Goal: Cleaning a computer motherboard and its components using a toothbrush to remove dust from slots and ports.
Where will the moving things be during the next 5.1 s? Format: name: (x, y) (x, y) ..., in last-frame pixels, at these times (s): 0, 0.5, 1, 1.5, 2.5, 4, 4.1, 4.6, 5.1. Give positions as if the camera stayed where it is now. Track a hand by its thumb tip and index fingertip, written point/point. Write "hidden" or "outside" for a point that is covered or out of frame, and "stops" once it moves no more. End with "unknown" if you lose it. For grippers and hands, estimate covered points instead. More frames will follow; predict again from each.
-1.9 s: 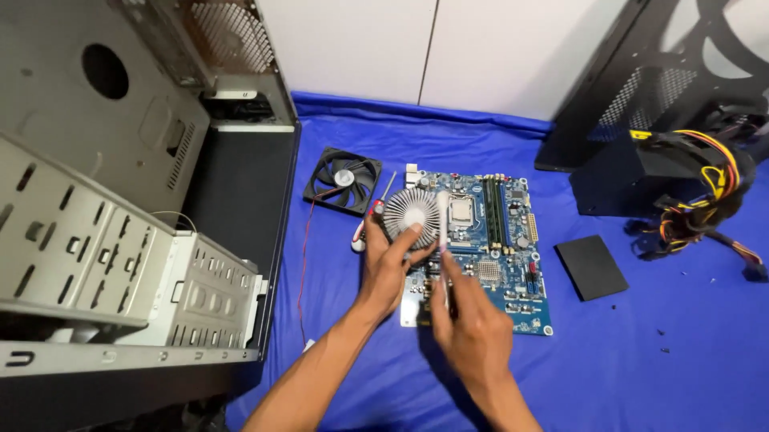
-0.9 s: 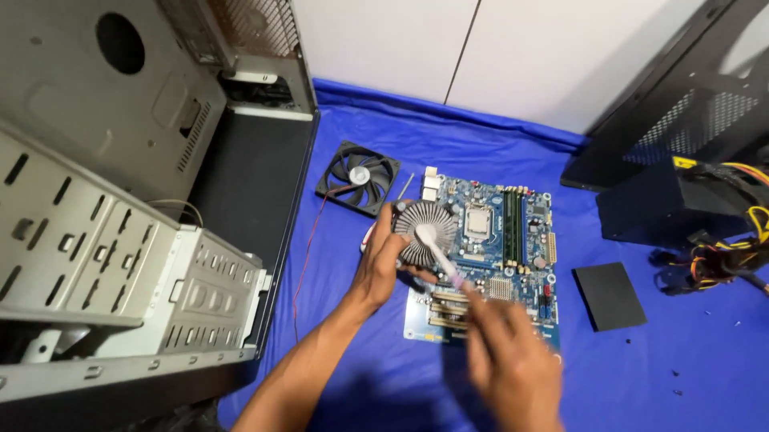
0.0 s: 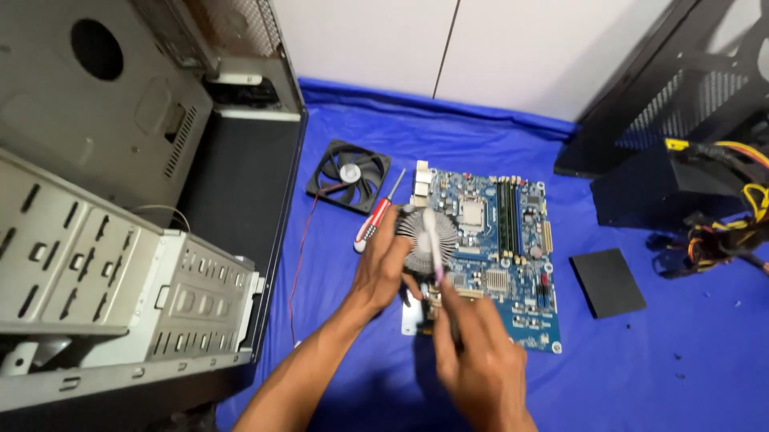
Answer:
white and pink toothbrush: (439, 271) (442, 293) (562, 283) (552, 309) (512, 318) (501, 332) (500, 328) (498, 328) (538, 316)
round CPU cooler with heatsink: (425, 239) (408, 224) (385, 231) (380, 268) (363, 267) stops
left hand: (410, 237)/(419, 223) (393, 222)/(396, 194) (403, 259)/(396, 210) (390, 316)/(415, 269) (478, 326)/(470, 266) stops
right hand: (441, 312)/(442, 280) (455, 335)/(452, 303) (576, 313)/(571, 292) (546, 313)/(555, 293) (511, 345)/(514, 323) (499, 367)/(505, 339) (497, 354)/(501, 328) (498, 354)/(499, 325) (560, 355)/(548, 326)

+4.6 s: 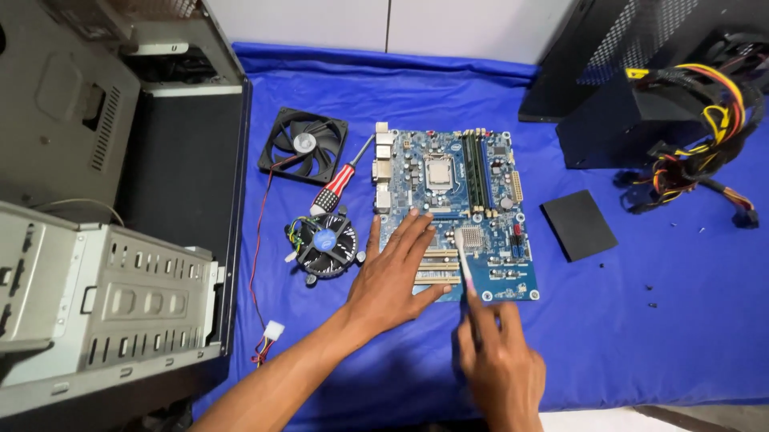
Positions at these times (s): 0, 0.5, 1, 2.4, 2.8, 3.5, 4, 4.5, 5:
white and pink toothbrush: (469, 286) (508, 267) (507, 224) (508, 259) (522, 260) (494, 266) (483, 280) (479, 288) (480, 286)
right hand: (472, 311)/(469, 282) (532, 303)/(518, 276) (541, 229)/(521, 219) (542, 275)/(520, 261) (558, 278)/(538, 262) (536, 313)/(512, 271) (483, 305)/(487, 286) (472, 318)/(480, 300) (478, 315)/(483, 296)

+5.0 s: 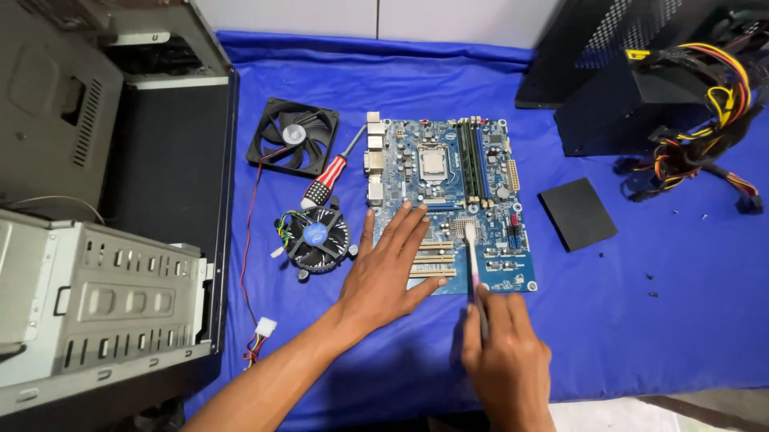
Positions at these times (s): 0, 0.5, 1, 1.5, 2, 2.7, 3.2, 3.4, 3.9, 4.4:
white and pink toothbrush: (476, 278) (473, 261) (473, 267) (475, 276) (472, 268) (519, 255) (470, 270) (482, 265) (510, 252) (534, 234)
left hand: (444, 278)/(428, 219) (441, 280)/(426, 220) (442, 280)/(425, 221) (442, 278)/(425, 219) (444, 281)/(426, 221) (442, 281)/(424, 219) (436, 286)/(419, 224) (434, 286)/(417, 224) (429, 283)/(420, 241) (440, 279)/(430, 239)
right hand: (474, 308)/(478, 289) (474, 291)/(477, 275) (474, 293)/(477, 273) (476, 307)/(482, 284) (473, 298)/(477, 275) (540, 279)/(532, 257) (498, 293)/(487, 271) (509, 293)/(493, 269) (508, 265)/(529, 258) (522, 256)/(541, 247)

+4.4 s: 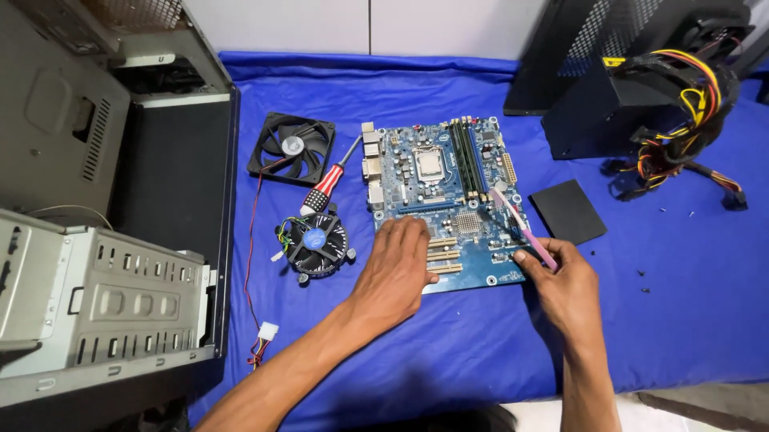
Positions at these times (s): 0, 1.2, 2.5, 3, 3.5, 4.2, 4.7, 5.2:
white and pink toothbrush: (527, 233) (430, 295) (424, 275) (448, 279) (424, 287) (422, 305) (426, 316) (457, 301)
left hand: (438, 278)/(427, 239) (409, 273)/(397, 241) (406, 274)/(401, 237) (404, 276)/(401, 242) (403, 276)/(401, 241) (405, 274)/(400, 239) (401, 277)/(401, 239) (396, 274)/(401, 240)
right hand: (516, 254)/(535, 246) (434, 326)/(438, 299) (419, 304)/(425, 276) (444, 307)/(451, 280) (428, 316)/(429, 311) (428, 341)/(430, 309) (433, 354)/(437, 323) (488, 327)/(468, 300)

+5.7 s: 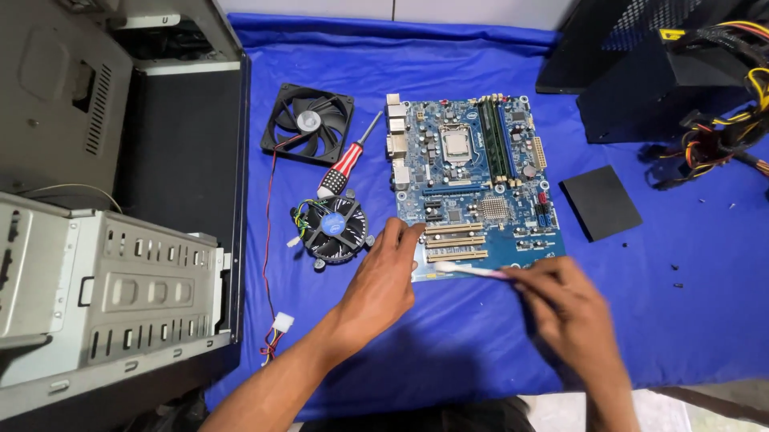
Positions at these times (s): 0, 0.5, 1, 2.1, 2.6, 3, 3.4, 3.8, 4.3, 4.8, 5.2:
white and pink toothbrush: (493, 274) (533, 259) (524, 259) (505, 281) (490, 278) (494, 266) (528, 252) (502, 251) (514, 238) (491, 246) (546, 232)
left hand: (401, 269)/(425, 229) (417, 275)/(422, 267) (422, 279)/(423, 273) (425, 287)/(420, 274) (415, 282)/(416, 274) (422, 279)/(417, 259) (430, 269)/(421, 237) (431, 262)/(419, 240) (430, 261)/(421, 228) (430, 261)/(422, 226) (421, 247)/(418, 212)
right hand: (521, 291)/(503, 270) (551, 274)/(546, 259) (543, 273)/(540, 258) (524, 287)/(518, 277) (509, 281)/(504, 273) (516, 273)/(511, 263) (550, 257)/(544, 249) (527, 260)/(519, 248) (531, 242)/(526, 238) (505, 250)/(501, 249) (550, 249)/(562, 225)

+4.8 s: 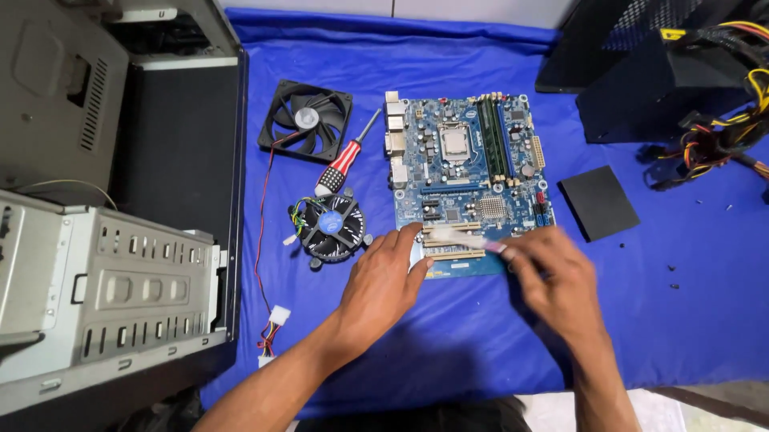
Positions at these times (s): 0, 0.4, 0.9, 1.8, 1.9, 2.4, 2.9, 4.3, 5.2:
white and pink toothbrush: (488, 245) (543, 231) (528, 247) (707, 157) (692, 165) (753, 182) (672, 97) (531, 225) (449, 266)
blue motherboard: (471, 184) (471, 184) (472, 189) (503, 153) (497, 154) (522, 180) (488, 190) (503, 181) (491, 170)
screwdriver with stars-and-stripes handle: (348, 154) (348, 154) (348, 154) (348, 154) (342, 148) (301, 112) (278, 161) stops
left hand: (427, 260)/(419, 224) (417, 246)/(415, 211) (419, 98)/(389, 79) (371, 128)/(390, 94) (372, 141)/(367, 106) (295, 110)/(291, 98) (372, 255)/(402, 215) (444, 239)/(442, 205) (409, 219)/(378, 164)
right hand: (502, 249)/(498, 247) (546, 248)/(559, 224) (531, 264)/(561, 246) (639, 173)/(622, 167) (631, 176)/(610, 173) (666, 189)/(650, 183) (609, 129)/(590, 130) (546, 247)/(559, 212) (446, 314)/(452, 276)

